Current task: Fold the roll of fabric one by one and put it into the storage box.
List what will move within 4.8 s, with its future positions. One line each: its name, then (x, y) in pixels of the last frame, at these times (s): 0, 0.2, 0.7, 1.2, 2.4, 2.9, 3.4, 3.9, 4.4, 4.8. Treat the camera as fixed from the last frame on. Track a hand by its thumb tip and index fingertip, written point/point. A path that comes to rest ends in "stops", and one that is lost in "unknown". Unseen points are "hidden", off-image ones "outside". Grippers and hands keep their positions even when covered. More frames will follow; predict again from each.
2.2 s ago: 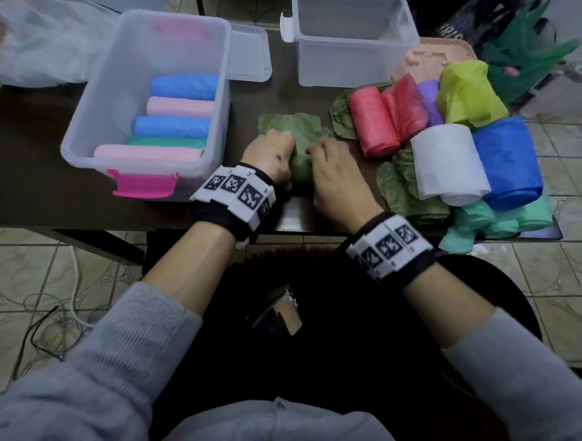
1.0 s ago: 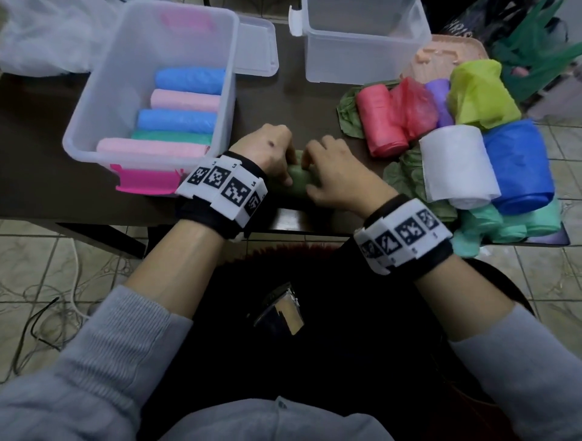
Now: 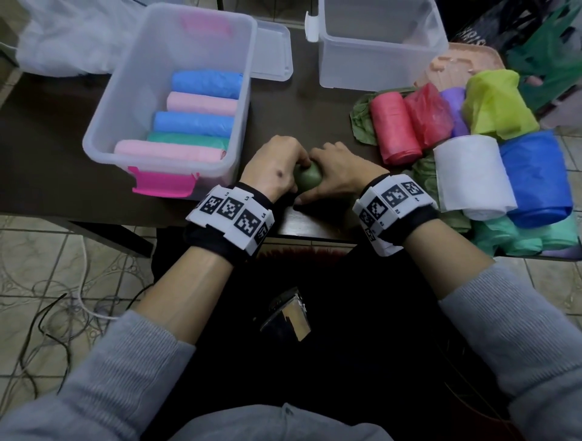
olive green fabric roll: (307, 175) (308, 179) (309, 147) (185, 41) (178, 129) stops
red fabric roll: (403, 125) (403, 125) (403, 125) (403, 125) (403, 125) (403, 125) (403, 125) (403, 110) (390, 124) (364, 126)
clear storage box with pink latches: (175, 100) (175, 100) (175, 100) (183, 118) (167, 91) (179, 101) stops
left hand: (294, 191)/(309, 159) (295, 193)/(310, 161) (297, 107)/(298, 72) (103, 81)/(128, 126) (77, 97)/(112, 122) (98, 89)/(101, 137) (88, 75)/(79, 67) (328, 195)/(314, 159) (325, 198)/(305, 164) (308, 185)/(295, 157)
right hand: (293, 202)/(310, 169) (292, 199)/(314, 172) (295, 167)/(318, 159) (162, 51)/(197, 32) (155, 70)/(144, 48) (238, 95)/(254, 70) (245, 75)/(251, 84) (385, 124)/(416, 111) (369, 148)/(403, 127) (343, 163)/(357, 132)

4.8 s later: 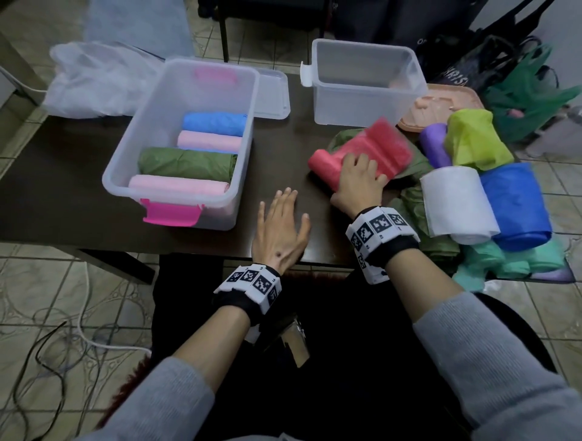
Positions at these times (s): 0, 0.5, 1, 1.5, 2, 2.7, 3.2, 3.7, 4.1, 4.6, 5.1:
red fabric roll: (355, 159) (316, 192) (328, 174) (324, 193) (314, 196) (314, 195) (317, 195) (315, 192) (316, 194) (317, 192) (326, 201)
left hand: (304, 213)/(292, 187) (299, 177)/(269, 174) (316, 120)/(310, 123) (324, 131)/(319, 106) (323, 201)/(328, 171) (316, 203)/(328, 170) (315, 189)/(316, 174) (308, 200)/(308, 201) (312, 211)/(314, 197) (306, 219)/(314, 197) (302, 222)/(313, 200)
right hand: (337, 192)/(349, 164) (320, 247)/(304, 207) (327, 243)/(311, 223) (321, 249)/(313, 224) (308, 253)/(307, 231) (302, 238)/(315, 210) (310, 239)/(314, 227) (312, 213)/(322, 207) (315, 202)/(328, 199) (315, 218)/(325, 202) (314, 219)/(331, 224)

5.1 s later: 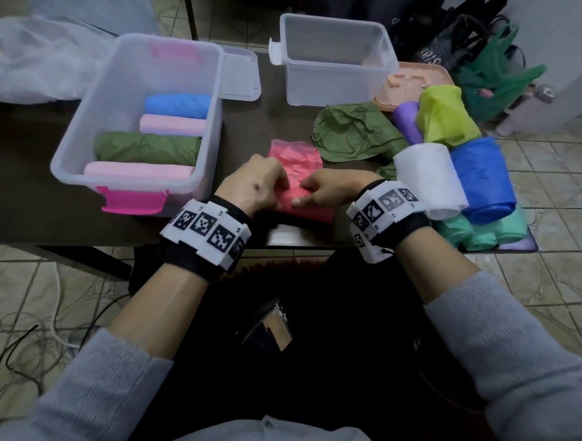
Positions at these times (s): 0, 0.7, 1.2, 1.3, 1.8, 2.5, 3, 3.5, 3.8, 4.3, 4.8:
red fabric roll: (297, 182) (295, 175) (291, 187) (289, 185) (293, 182) (289, 182) (215, 63) (122, 65) (139, 118) (123, 126) (129, 123)
clear storage box with pink latches: (145, 123) (145, 123) (145, 123) (145, 123) (145, 123) (145, 123) (145, 123) (140, 122) (130, 114) (134, 112) (140, 115)
left hand: (276, 205)/(287, 183) (278, 195)/(290, 170) (278, 214)/(284, 183) (280, 212)/(285, 183) (280, 190)/(287, 172) (283, 178)/(292, 160) (58, 97)/(60, 109) (64, 127)/(80, 166) (44, 140)/(72, 174) (43, 143)/(76, 166) (50, 135)/(81, 156)
right hand: (289, 202)/(306, 206) (291, 197)/(295, 176) (292, 192)/(301, 174) (291, 198)/(301, 178) (285, 209)/(295, 162) (283, 193)/(296, 175) (206, 57)/(214, 73) (128, 78)/(137, 46) (124, 114)/(144, 98) (123, 111)/(123, 110) (118, 88)/(113, 75)

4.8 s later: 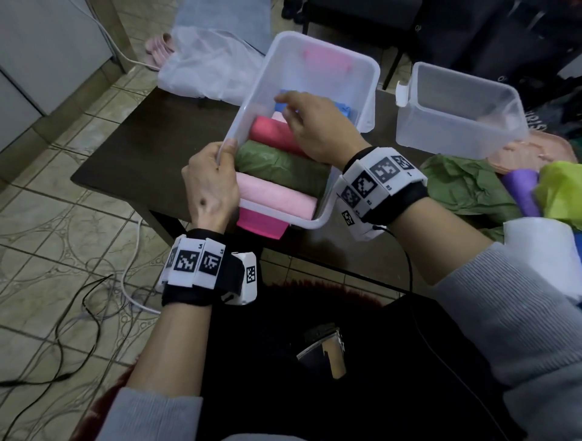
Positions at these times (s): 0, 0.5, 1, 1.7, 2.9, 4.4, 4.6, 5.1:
red fabric roll: (277, 135) (282, 137) (321, 145) stops
olive green fabric roll: (466, 186) (466, 186) (466, 186) (448, 177) (420, 200) (412, 206) (417, 204) (410, 204)
clear storage box with pink latches: (298, 134) (300, 140) (311, 144) stops
left hand: (227, 134)/(236, 155) (240, 122)/(243, 152) (293, 101)/(286, 75) (385, 231)/(383, 209) (410, 166)/(394, 177) (387, 202)/(379, 186) (399, 198)/(394, 189) (401, 188)/(390, 180)
right hand: (285, 107)/(279, 94) (303, 135)/(285, 128) (420, 124)/(417, 109) (465, 190)/(478, 196) (449, 214)/(431, 197) (398, 257)/(386, 230) (398, 258)/(390, 225) (396, 261)/(385, 228)

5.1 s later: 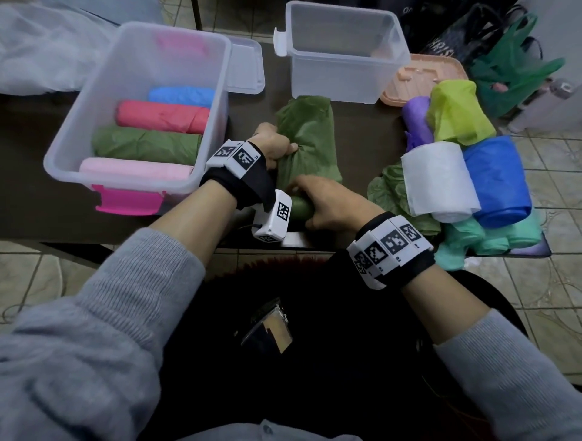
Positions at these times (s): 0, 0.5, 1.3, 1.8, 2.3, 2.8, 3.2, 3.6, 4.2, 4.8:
olive green fabric roll: (308, 159) (301, 167) (290, 168) (300, 176) (297, 174) (299, 175) (299, 172) (302, 176) (294, 181) (263, 104)
clear storage box with pink latches: (145, 118) (145, 118) (145, 118) (145, 118) (145, 118) (145, 118) (145, 118) (145, 118) (145, 118) (159, 121)
left hand: (299, 145)/(290, 138) (281, 143)/(255, 124) (279, 173)/(282, 176) (291, 213)/(297, 177) (285, 210)/(286, 180) (282, 202)/(287, 165) (285, 186)/(288, 156) (286, 191)/(291, 164) (285, 191)/(289, 165) (80, 103)/(77, 119)
right hand: (305, 222)/(290, 191) (295, 218)/(291, 186) (303, 210)/(307, 174) (305, 205)/(302, 187) (309, 211)/(307, 178) (302, 199)/(303, 172) (299, 191)/(299, 161) (294, 197)/(298, 166) (286, 197)/(293, 169) (242, 98)/(245, 113)

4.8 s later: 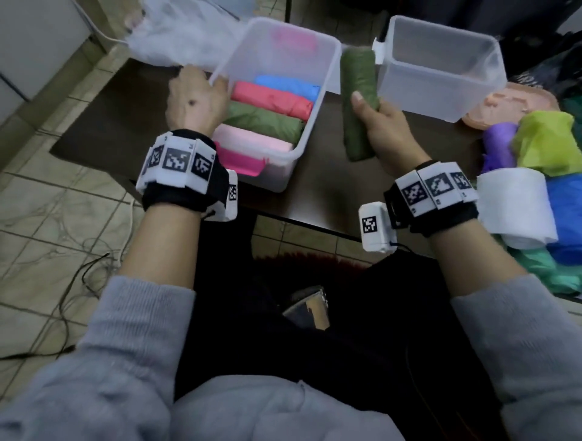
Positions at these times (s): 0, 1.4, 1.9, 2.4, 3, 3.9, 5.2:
olive green fabric roll: (359, 103) (248, 71) (278, 84) stops
clear storage box with pink latches: (271, 102) (259, 86) (261, 84) (269, 95) (273, 105) (260, 101) (260, 101)
white fabric roll: (516, 206) (516, 206) (516, 206) (516, 206) (516, 206) (501, 200) (487, 188)
crumpled olive green fabric roll: (499, 177) (499, 177) (499, 177) (499, 177) (499, 177) (499, 177) (450, 195)
left hand: (220, 76)/(208, 89) (183, 106)/(196, 143) (186, 101)/(197, 138) (203, 81)/(208, 118) (214, 80)/(214, 104) (378, 195)/(370, 173) (375, 195)/(370, 174)
right hand: (349, 93)/(348, 107) (250, 64)/(260, 62) (252, 45)/(242, 6) (320, 82)/(313, 91) (321, 86)/(315, 94) (517, 177)/(567, 175) (414, 192)/(442, 193)

